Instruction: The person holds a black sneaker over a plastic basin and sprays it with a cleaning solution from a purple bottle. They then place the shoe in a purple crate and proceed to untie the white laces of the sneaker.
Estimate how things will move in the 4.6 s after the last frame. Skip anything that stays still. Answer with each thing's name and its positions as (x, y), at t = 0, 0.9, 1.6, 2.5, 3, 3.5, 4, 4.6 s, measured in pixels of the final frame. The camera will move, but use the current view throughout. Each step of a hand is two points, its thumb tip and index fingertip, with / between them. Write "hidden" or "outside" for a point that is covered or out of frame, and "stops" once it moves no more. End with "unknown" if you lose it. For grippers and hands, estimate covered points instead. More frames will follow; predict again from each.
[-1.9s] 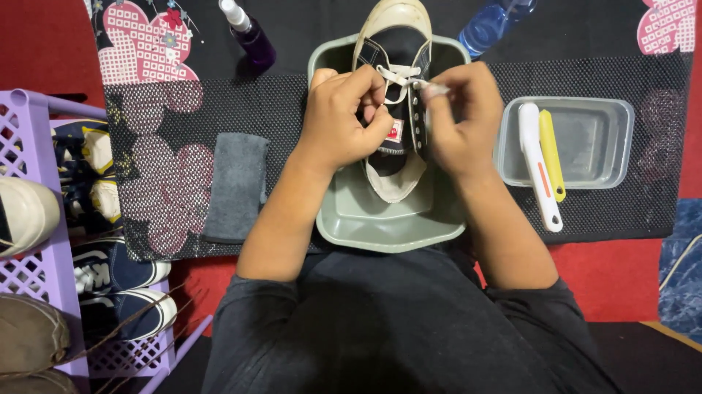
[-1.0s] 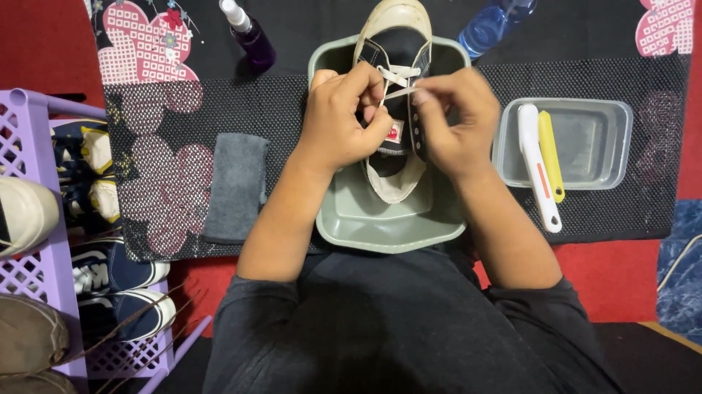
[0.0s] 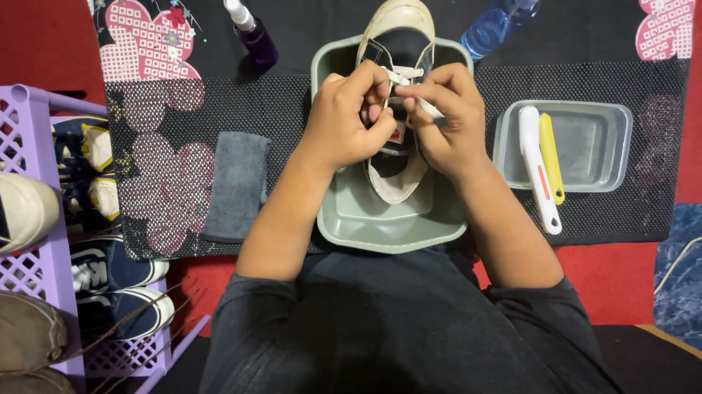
white shoelace: (406, 83) (415, 103) (407, 80) (414, 79) stops
left hand: (386, 112)/(384, 101) (380, 112)/(380, 102) (379, 111)/(381, 99) (384, 112)/(405, 77) (390, 114)/(402, 81) (401, 106)/(398, 89) (388, 83)/(391, 77) (398, 94)/(403, 91)
right hand: (407, 103)/(400, 91) (465, 87)/(438, 114) (443, 102)/(450, 87) (433, 109)/(446, 103) (429, 110)/(443, 105) (428, 111)/(440, 107) (434, 108)/(445, 104) (429, 111)/(439, 106)

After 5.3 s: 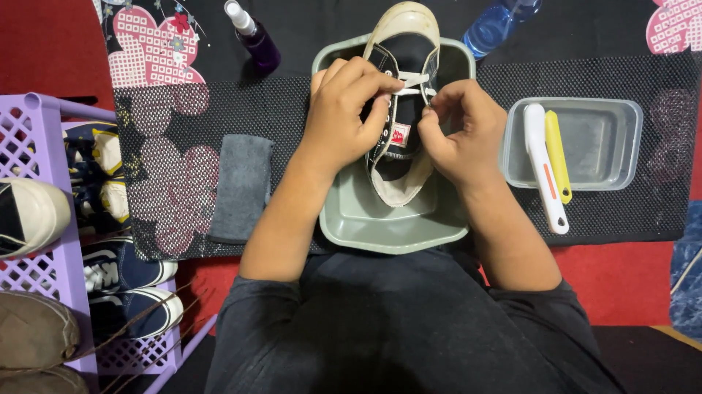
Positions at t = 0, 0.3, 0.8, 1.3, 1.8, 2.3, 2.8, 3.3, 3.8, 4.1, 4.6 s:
white shoelace: (409, 84) (406, 86) (393, 84) (407, 85) (407, 88) (389, 88) (409, 85) (410, 87) (412, 86) (397, 86) (384, 93)
left hand: (385, 99)/(399, 89) (378, 99)/(386, 97) (364, 84)/(364, 81) (395, 102)/(404, 76) (401, 109)/(405, 102) (334, 67)/(341, 61) (396, 100)/(395, 97) (400, 102)/(396, 95) (397, 95)/(394, 86) (367, 87)/(372, 74) (333, 86)/(337, 78)

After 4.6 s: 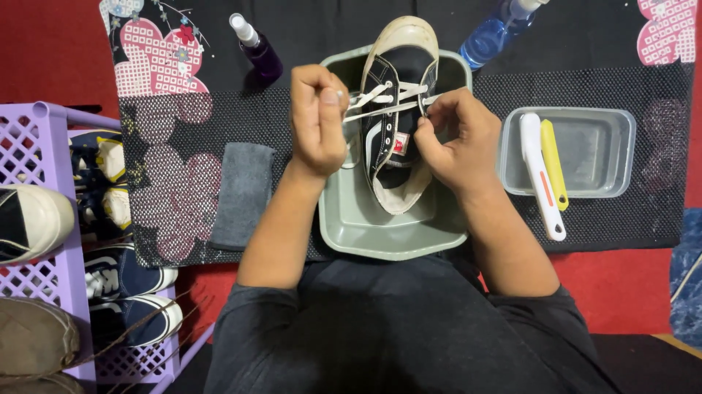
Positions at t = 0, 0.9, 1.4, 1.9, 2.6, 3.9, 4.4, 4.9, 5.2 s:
white shoelace: (382, 101) (402, 97) (370, 97) (385, 96) (404, 90) (403, 93) (403, 94) (413, 95) (402, 95)
left hand: (332, 94)/(336, 86) (389, 113)/(383, 112) (327, 88)/(326, 82) (378, 104)/(373, 97) (382, 128)/(375, 117) (372, 128)/(375, 115) stops
right hand: (426, 124)/(433, 117) (420, 117)/(431, 117) (425, 124)/(432, 117) (424, 125)/(433, 116) (423, 116)/(428, 113) (410, 104)/(404, 88) (409, 108)/(410, 103) (432, 107)/(441, 94) (401, 109)/(403, 102)

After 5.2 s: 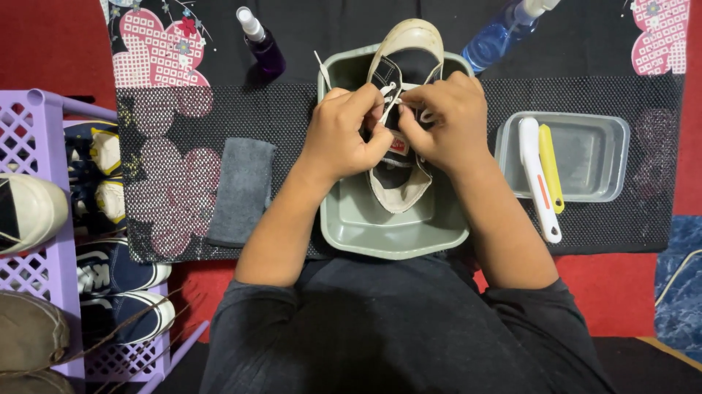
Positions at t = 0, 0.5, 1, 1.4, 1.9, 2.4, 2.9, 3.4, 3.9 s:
white shoelace: (406, 95) (423, 94) (404, 98) (420, 94) (433, 96) (411, 92) stops
left hand: (376, 127)/(378, 117) (376, 127)/(377, 117) (382, 125)/(374, 121) (375, 125)/(376, 118) (377, 127)/(378, 118) (382, 130)/(378, 125) (391, 118)/(378, 124) (380, 101)/(371, 100) (380, 99)/(380, 96)
right hand: (405, 109)/(407, 102) (503, 75)/(499, 73) (398, 109)/(403, 95) (461, 101)/(466, 90) (467, 101)/(453, 120) (410, 128)/(429, 136) (402, 136)/(436, 143) (426, 122)/(440, 127) (417, 144)/(424, 136)

